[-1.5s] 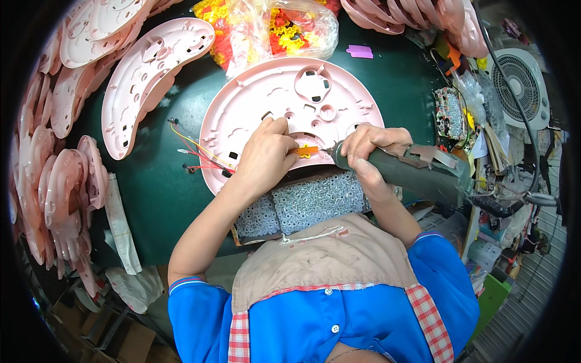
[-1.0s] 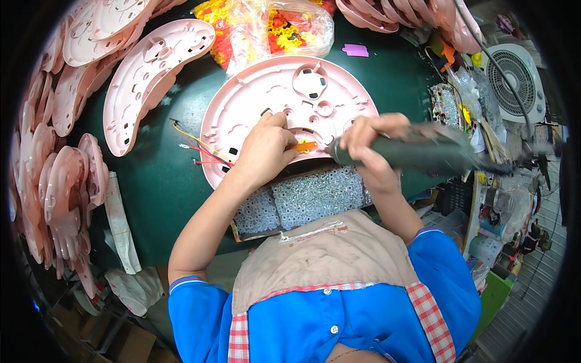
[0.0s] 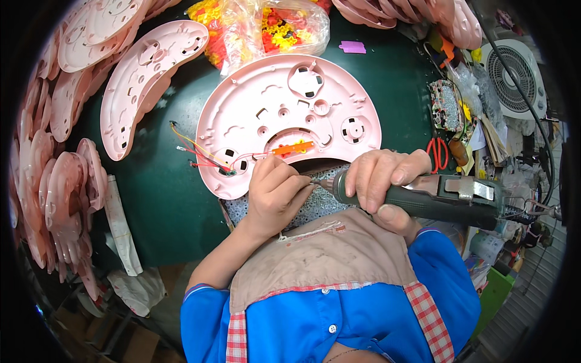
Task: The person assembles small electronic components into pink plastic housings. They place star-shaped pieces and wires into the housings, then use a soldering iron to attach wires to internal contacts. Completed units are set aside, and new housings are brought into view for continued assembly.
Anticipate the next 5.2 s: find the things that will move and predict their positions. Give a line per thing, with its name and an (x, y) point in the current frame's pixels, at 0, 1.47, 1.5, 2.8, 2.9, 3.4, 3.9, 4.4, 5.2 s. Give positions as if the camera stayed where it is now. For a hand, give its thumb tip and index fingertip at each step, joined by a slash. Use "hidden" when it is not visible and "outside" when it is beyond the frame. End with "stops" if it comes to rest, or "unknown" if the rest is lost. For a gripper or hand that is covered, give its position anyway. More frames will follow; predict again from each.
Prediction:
dark green electric screwdriver: (422, 197) (371, 156) (372, 156) (349, 154) (347, 155) (432, 173) (457, 186) (460, 165) (476, 191)
orange circuit board with wires and buzzer: (292, 148) (290, 149) (290, 149) (280, 151) (280, 151) (294, 148) (298, 152) (301, 147) (312, 136)
left hand: (310, 189)/(306, 182) (275, 153)/(271, 151) (275, 153)/(271, 151) (281, 171)/(273, 152) (280, 170)/(271, 152) (194, 159)/(194, 156) (296, 129)/(291, 112) (312, 118)/(320, 102) (364, 176)/(368, 168)
right hand: (373, 216)/(399, 177) (312, 157)/(327, 132) (311, 156)/(328, 131) (284, 162)/(296, 132) (284, 162)/(295, 129) (378, 176)/(387, 151) (418, 185)/(443, 157) (421, 171)/(443, 136) (449, 198)/(471, 168)

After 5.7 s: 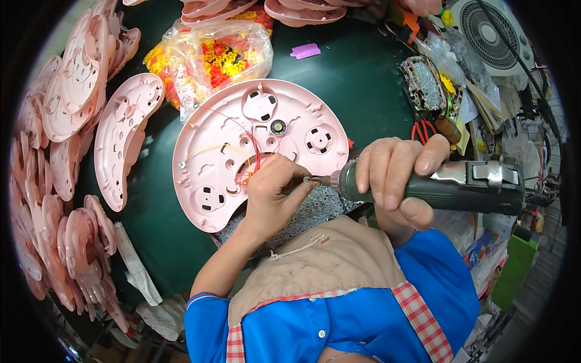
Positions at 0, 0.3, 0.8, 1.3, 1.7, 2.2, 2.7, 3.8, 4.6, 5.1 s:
dark green electric screwdriver: (434, 187) (427, 191) (379, 119) (370, 104) (366, 108) (358, 102) (376, 127) (351, 99) (384, 120) (403, 139)
left hand: (311, 187)/(305, 178) (305, 181)/(298, 174) (349, 201)/(351, 194) (358, 200)/(357, 188) (355, 202)/(350, 191) (287, 150)/(278, 142) (288, 152)/(281, 144) (285, 148)/(280, 135) (296, 147)/(289, 132) (298, 162)/(289, 157)
right hand: (403, 219)/(426, 166) (385, 217)/(414, 164) (317, 119)/(336, 83) (312, 108)/(324, 76) (306, 114)/(317, 85) (302, 117)/(314, 88) (330, 138)/(354, 85) (288, 117)/(296, 90) (339, 127)/(354, 77) (369, 155)/(378, 94)

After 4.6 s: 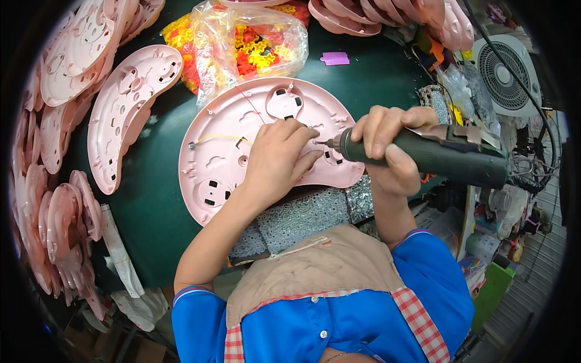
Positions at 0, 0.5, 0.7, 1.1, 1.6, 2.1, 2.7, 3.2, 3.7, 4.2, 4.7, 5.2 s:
dark green electric screwdriver: (425, 152) (443, 175) (451, 186) (440, 181) (439, 182) (446, 186) (404, 145) (378, 128) (379, 129) (433, 120) (437, 96) (437, 96)
orange circuit board with wires and buzzer: (282, 180) (282, 180) (282, 180) (282, 180) (282, 180) (282, 180) (282, 180) (278, 182) (275, 184) (272, 185) (277, 187) (260, 188)
left hand: (315, 154)/(311, 138) (317, 171)/(310, 164) (311, 168)/(303, 163) (312, 162)/(303, 152) (312, 165)/(303, 158) (311, 167)/(305, 158) (305, 156)/(284, 139) (305, 155)/(288, 138) (300, 154)/(289, 136) (261, 137)/(268, 122) (256, 143)/(255, 136) (247, 172)/(242, 165)
right hand: (381, 149)/(407, 106) (411, 183)/(431, 131) (428, 192)/(453, 145) (417, 182)/(447, 137) (419, 187)/(449, 137) (431, 190)/(459, 140) (346, 129)/(371, 99) (317, 125)/(335, 96) (317, 124)/(336, 97) (391, 106)/(408, 74) (284, 133)/(276, 125) (263, 142)/(259, 139)

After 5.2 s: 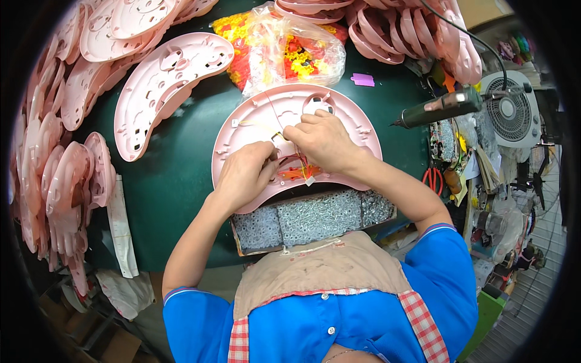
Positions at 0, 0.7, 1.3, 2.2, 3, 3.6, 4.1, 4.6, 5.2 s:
pink crescent plastic housing: (296, 139) (296, 139) (296, 139) (296, 139) (296, 138) outside outside outside hidden
pink crescent plastic housing: (160, 83) (160, 83) (160, 83) (160, 83) (160, 83) (158, 82) (165, 86) (293, 143) (300, 142)
orange circuit board with wires and buzzer: (299, 172) (299, 172) (299, 172) (311, 171) (304, 172) hidden hidden hidden hidden
left hand: (275, 166)/(271, 160) (277, 159)/(275, 153) (265, 167)/(271, 154) (319, 184)/(301, 178) (293, 169)/(285, 165) (134, 150)/(132, 142) (166, 127)/(162, 125) (274, 197)/(278, 190) (278, 125)/(278, 112)
right hand: (294, 142)/(291, 138) (300, 144)/(295, 137) (309, 143)/(296, 132) (335, 155)/(331, 148) (355, 133)/(359, 112) outside outside (285, 73)/(281, 58) (288, 69)/(283, 58)

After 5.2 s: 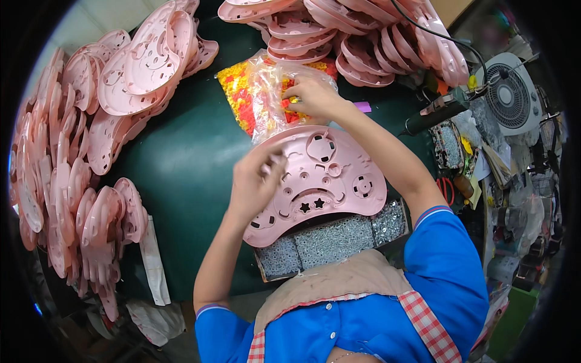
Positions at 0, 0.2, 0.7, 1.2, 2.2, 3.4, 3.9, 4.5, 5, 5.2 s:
red plastic star: (287, 103) (288, 117) (304, 199) (307, 206) stops
yellow plastic star: hidden hidden (322, 103) (319, 201) stops
left hand: (285, 164)/(285, 152) (291, 126)/(287, 108) (295, 195)/(296, 193) (301, 204)/(288, 189) (302, 259)/(300, 254) (297, 211)/(298, 206) (302, 207)/(300, 204) (301, 204)/(299, 202) (292, 202)/(289, 191) (185, 226)/(171, 222)
right hand: (290, 110)/(284, 100) (288, 121)/(286, 122) (320, 108)/(313, 91) (324, 197)/(314, 193) (320, 227)/(318, 223) (331, 241)/(331, 235) (328, 203)/(328, 198) (324, 197)/(323, 193) (317, 194)/(321, 183) (347, 166)/(355, 162)

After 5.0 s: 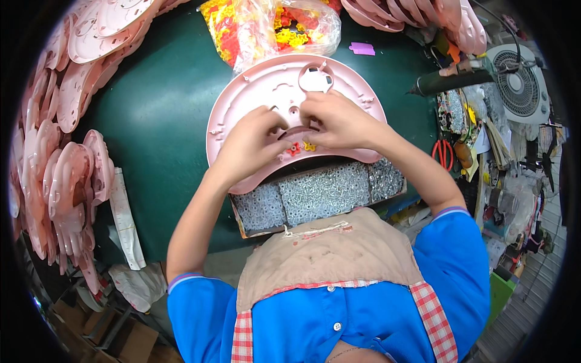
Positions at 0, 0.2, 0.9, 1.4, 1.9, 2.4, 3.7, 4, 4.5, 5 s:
white plastic parts bag: (126, 221) (126, 221) (173, 173) (170, 150) (180, 146) (84, 122) (143, 263) (107, 341) (151, 278) hidden
yellow rubber band: hidden hidden (186, 211) (231, 182) (285, 151) (309, 138) hidden hidden hidden hidden
left hand: (279, 144)/(276, 131) (156, 174)/(140, 171) (151, 190)/(176, 164) (170, 158)/(146, 154) (170, 174)/(163, 167) unknown
right hand: (309, 137)/(315, 125) (347, 109)/(357, 105) (200, 210)/(193, 204) (268, 221)/(270, 214) (293, 159)/(298, 157) (312, 146)/(318, 145) (208, 248)/(172, 239) (214, 241)/(179, 227) (227, 242)/(197, 222) (215, 246)/(179, 235)

